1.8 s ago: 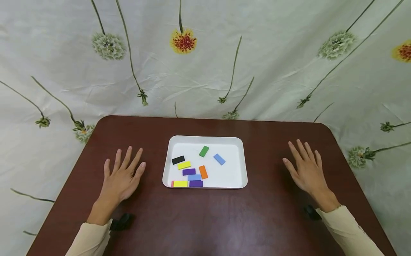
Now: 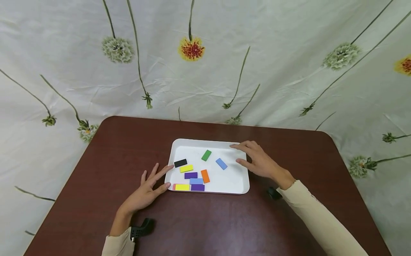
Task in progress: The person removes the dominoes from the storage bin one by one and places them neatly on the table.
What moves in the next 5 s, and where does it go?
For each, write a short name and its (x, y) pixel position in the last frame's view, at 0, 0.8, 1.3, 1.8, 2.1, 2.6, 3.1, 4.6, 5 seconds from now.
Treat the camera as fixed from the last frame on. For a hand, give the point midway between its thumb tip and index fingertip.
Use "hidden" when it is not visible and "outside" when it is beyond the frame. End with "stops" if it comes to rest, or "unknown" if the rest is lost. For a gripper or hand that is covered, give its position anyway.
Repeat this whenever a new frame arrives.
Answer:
light blue domino: (222, 164) (222, 164) (221, 164) (222, 164) (225, 162) (241, 151) (256, 152) (259, 160) (259, 160)
right hand: (225, 154) (215, 162) (214, 164) (216, 165) (218, 163) (233, 153) (249, 153) (245, 156) (232, 153)

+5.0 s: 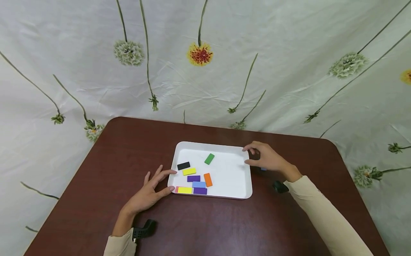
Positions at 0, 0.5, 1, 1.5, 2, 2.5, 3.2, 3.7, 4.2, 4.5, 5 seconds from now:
green domino: (209, 159) (209, 159) (209, 159) (209, 158) (212, 156) (232, 147) (272, 161) (271, 165) stops
right hand: (236, 157) (211, 153) (201, 158) (200, 160) (203, 158) (223, 148) (261, 160) (261, 165) (246, 159) (215, 171) (199, 181)

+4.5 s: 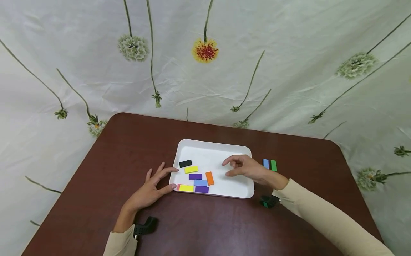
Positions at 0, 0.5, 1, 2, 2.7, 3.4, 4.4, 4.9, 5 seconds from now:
orange domino: (210, 178) (210, 178) (225, 164) (282, 166) stops
purple domino: (195, 176) (195, 176) (195, 176) (195, 176) (195, 176) (196, 177) (209, 168) (272, 162) (281, 162)
right hand: (218, 170) (201, 179) (218, 166) (273, 165) (213, 166) (189, 177) (201, 168) (262, 162) (271, 163)

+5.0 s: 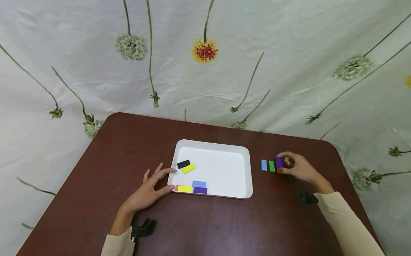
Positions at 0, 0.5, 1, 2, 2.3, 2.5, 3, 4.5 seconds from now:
purple domino: (279, 162) (287, 167) stops
light blue domino: (199, 184) (199, 184) (199, 184) (200, 184) (205, 182) (212, 174) (280, 158) (296, 169)
right hand: (269, 164) (277, 168) (261, 161) (193, 186) (196, 183) (204, 175) (268, 160) (250, 155)

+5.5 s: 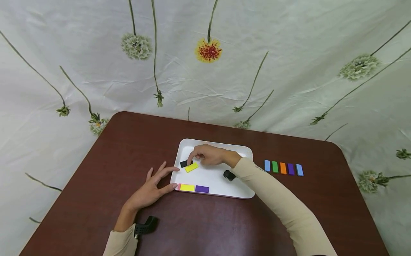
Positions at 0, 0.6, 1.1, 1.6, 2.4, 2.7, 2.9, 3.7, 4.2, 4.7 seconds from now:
yellow domino: (191, 167) (189, 171) (193, 167) (242, 158) (303, 184) stops
right hand: (188, 162) (182, 169) (187, 167) (233, 159) (294, 186) (294, 185) (294, 185) (257, 164) (209, 153) (184, 159)

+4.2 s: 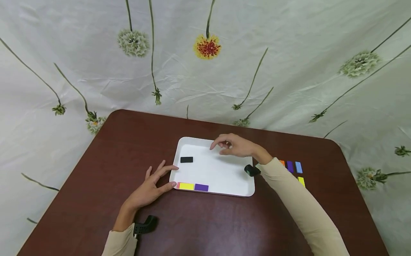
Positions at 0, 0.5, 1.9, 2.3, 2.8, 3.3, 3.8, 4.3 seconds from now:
black domino: (187, 159) (187, 159) (198, 157) (244, 152) (290, 179) stops
right hand: (208, 152) (183, 158) (191, 158) (236, 155) (279, 180) (283, 183) (280, 179) (236, 172)

